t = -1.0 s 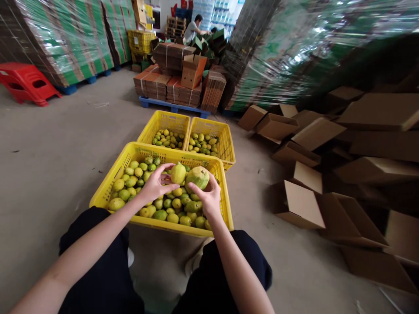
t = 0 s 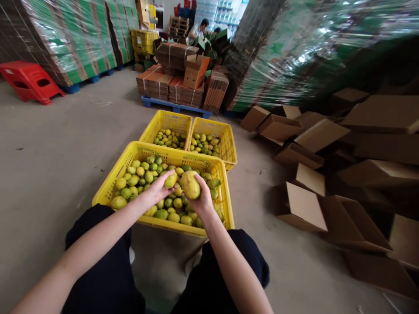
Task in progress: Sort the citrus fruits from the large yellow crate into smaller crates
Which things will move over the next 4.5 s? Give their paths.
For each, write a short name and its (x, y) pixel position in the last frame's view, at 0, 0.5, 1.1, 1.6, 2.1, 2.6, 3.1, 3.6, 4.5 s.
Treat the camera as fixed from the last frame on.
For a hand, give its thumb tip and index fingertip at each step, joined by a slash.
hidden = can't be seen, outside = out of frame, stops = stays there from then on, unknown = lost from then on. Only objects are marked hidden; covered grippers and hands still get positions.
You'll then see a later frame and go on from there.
small smooth yellow lemon: (171, 181) (169, 179) (162, 174) (164, 175) (165, 174) (167, 172) (165, 173) (175, 171) (176, 172)
left hand: (176, 172)/(177, 175) (167, 170)/(175, 169) (161, 162)/(165, 167) (165, 164)/(170, 169) (160, 168)/(170, 164) (163, 166)/(173, 170) (161, 168)/(170, 173) (180, 176)/(172, 165) (181, 181)/(179, 165)
right hand: (193, 173)/(190, 174) (197, 171)/(188, 173) (202, 172)/(198, 173) (196, 172)/(188, 174) (195, 172)/(186, 173) (197, 174)/(188, 174) (197, 174)/(190, 173) (185, 180)/(195, 172) (188, 176)/(188, 173)

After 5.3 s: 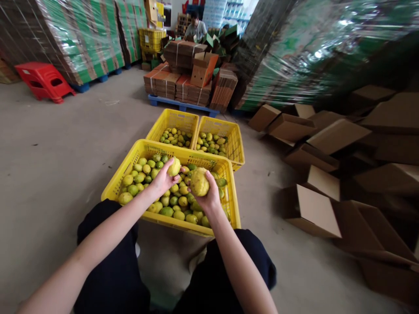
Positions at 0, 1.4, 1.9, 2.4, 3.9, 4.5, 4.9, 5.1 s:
small smooth yellow lemon: (174, 167) (188, 175) (203, 175) (202, 176) (205, 173) (204, 177) (193, 179) (197, 176)
large bumpy yellow-green citrus: (199, 181) (185, 185) (188, 179) (189, 180) (181, 168) (185, 177) (174, 174) (174, 168)
right hand: (204, 170)/(198, 172) (186, 175)/(186, 168) (209, 170)/(196, 167) (209, 170)/(196, 168) (196, 180)/(207, 167) (200, 176)/(206, 167) (195, 174)/(197, 172) (202, 173)/(199, 172)

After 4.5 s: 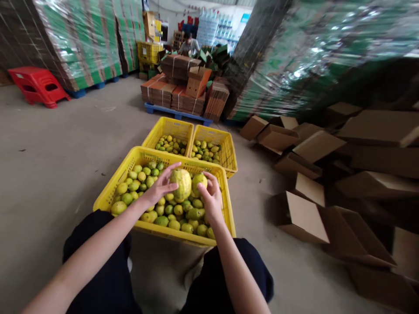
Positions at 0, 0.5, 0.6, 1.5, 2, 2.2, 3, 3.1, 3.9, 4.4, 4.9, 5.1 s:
small smooth yellow lemon: (199, 184) (188, 187) (192, 184) (197, 188) (200, 190) (199, 189) (199, 185) (200, 187) (195, 190) (186, 185) (178, 180) (175, 178)
large bumpy yellow-green citrus: (181, 184) (169, 181) (169, 175) (175, 179) (175, 176) (174, 175) (177, 176) (178, 178) (177, 180) (182, 187) (184, 189) (202, 181)
left hand: (178, 184)/(181, 169) (165, 165)/(177, 168) (165, 163)/(175, 163) (173, 170)/(181, 166) (171, 165)/(178, 167) (168, 162)/(179, 166) (172, 166)/(186, 167) (172, 167)/(183, 165) (174, 168)/(184, 164) (175, 172)/(182, 168) unknown
right hand: (195, 183)/(200, 175) (190, 181)/(192, 179) (197, 180)/(193, 179) (204, 170)/(192, 181) (201, 175)/(199, 181) (201, 175)/(198, 182) (205, 173)/(196, 177) (204, 173)/(196, 177) (196, 177)/(193, 181) (181, 185)/(185, 174) (173, 197)/(184, 180) (190, 184)/(204, 172)

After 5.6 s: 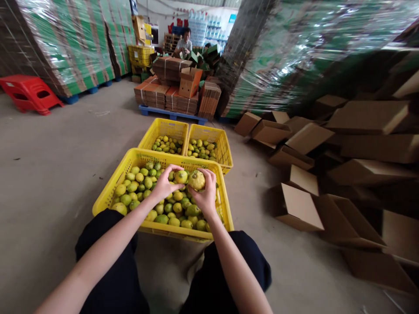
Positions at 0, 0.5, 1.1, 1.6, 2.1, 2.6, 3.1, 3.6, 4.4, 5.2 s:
small smooth yellow lemon: (181, 177) (180, 174) (180, 168) (171, 172) (174, 154) (177, 140) hidden hidden hidden hidden
large bumpy yellow-green citrus: (196, 181) (196, 180) (201, 175) (210, 179) (214, 180) (214, 183) (190, 202) (215, 154) hidden hidden
left hand: (184, 185)/(181, 171) (180, 170)/(181, 172) (176, 171)/(178, 165) (170, 161)/(177, 169) (186, 193)/(183, 194) (171, 145)/(171, 151) (162, 212)/(161, 215) (159, 210)/(159, 214) (158, 209)/(158, 211) (172, 218)/(169, 205)
right hand: (190, 184)/(196, 171) (200, 174)/(197, 173) (205, 178)/(204, 169) (219, 175)/(209, 173) (224, 172)/(210, 171) (222, 174)/(210, 173) (188, 194)/(186, 195) (209, 157)/(208, 158) (178, 198)/(179, 194) (164, 202)/(171, 205)

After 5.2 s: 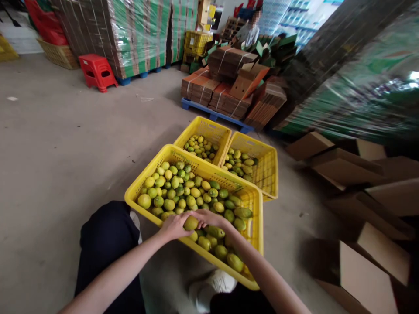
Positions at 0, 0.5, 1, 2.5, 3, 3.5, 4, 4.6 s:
oval yellow lemon: (191, 223) (192, 225) (196, 210) (223, 197) (221, 195) (218, 199) (218, 186) (209, 192)
wrinkled green lemon: hidden (176, 182) (229, 183) (244, 206) (246, 205) (240, 212) (244, 202) (232, 208)
left hand: (193, 232)/(191, 215) (196, 233)/(191, 216) (202, 221)/(201, 204) (230, 216)/(221, 188) (228, 210)/(220, 184) (222, 191)/(222, 189) (214, 181)/(218, 177) (214, 176)/(219, 187)
right hand: (189, 213)/(195, 218) (174, 177)/(175, 176) (227, 185)/(225, 181) (233, 211)/(250, 200) (239, 212)/(251, 201) (252, 212)/(244, 204) (252, 207)/(249, 200) (242, 198)/(234, 198)

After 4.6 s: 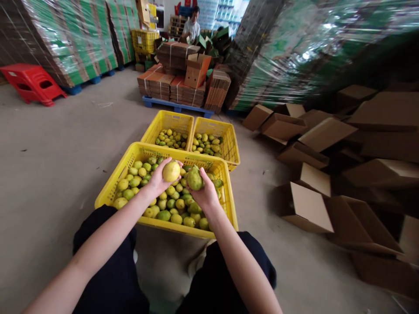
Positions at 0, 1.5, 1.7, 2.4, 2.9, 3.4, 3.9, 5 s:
oval yellow lemon: (172, 171) (170, 172) (168, 173) (169, 192) (209, 177) (197, 174) (193, 174) (199, 182)
wrinkled green lemon: (194, 179) (206, 184) (202, 184) (189, 176) (179, 170) (180, 167) (179, 167) (173, 171)
right hand: (199, 167)/(195, 170) (207, 170)/(206, 172) (206, 170)/(202, 172) (161, 195)/(167, 181) (197, 177)/(212, 165) (189, 177)/(201, 167) (198, 174)/(198, 169) (200, 168)/(195, 173)

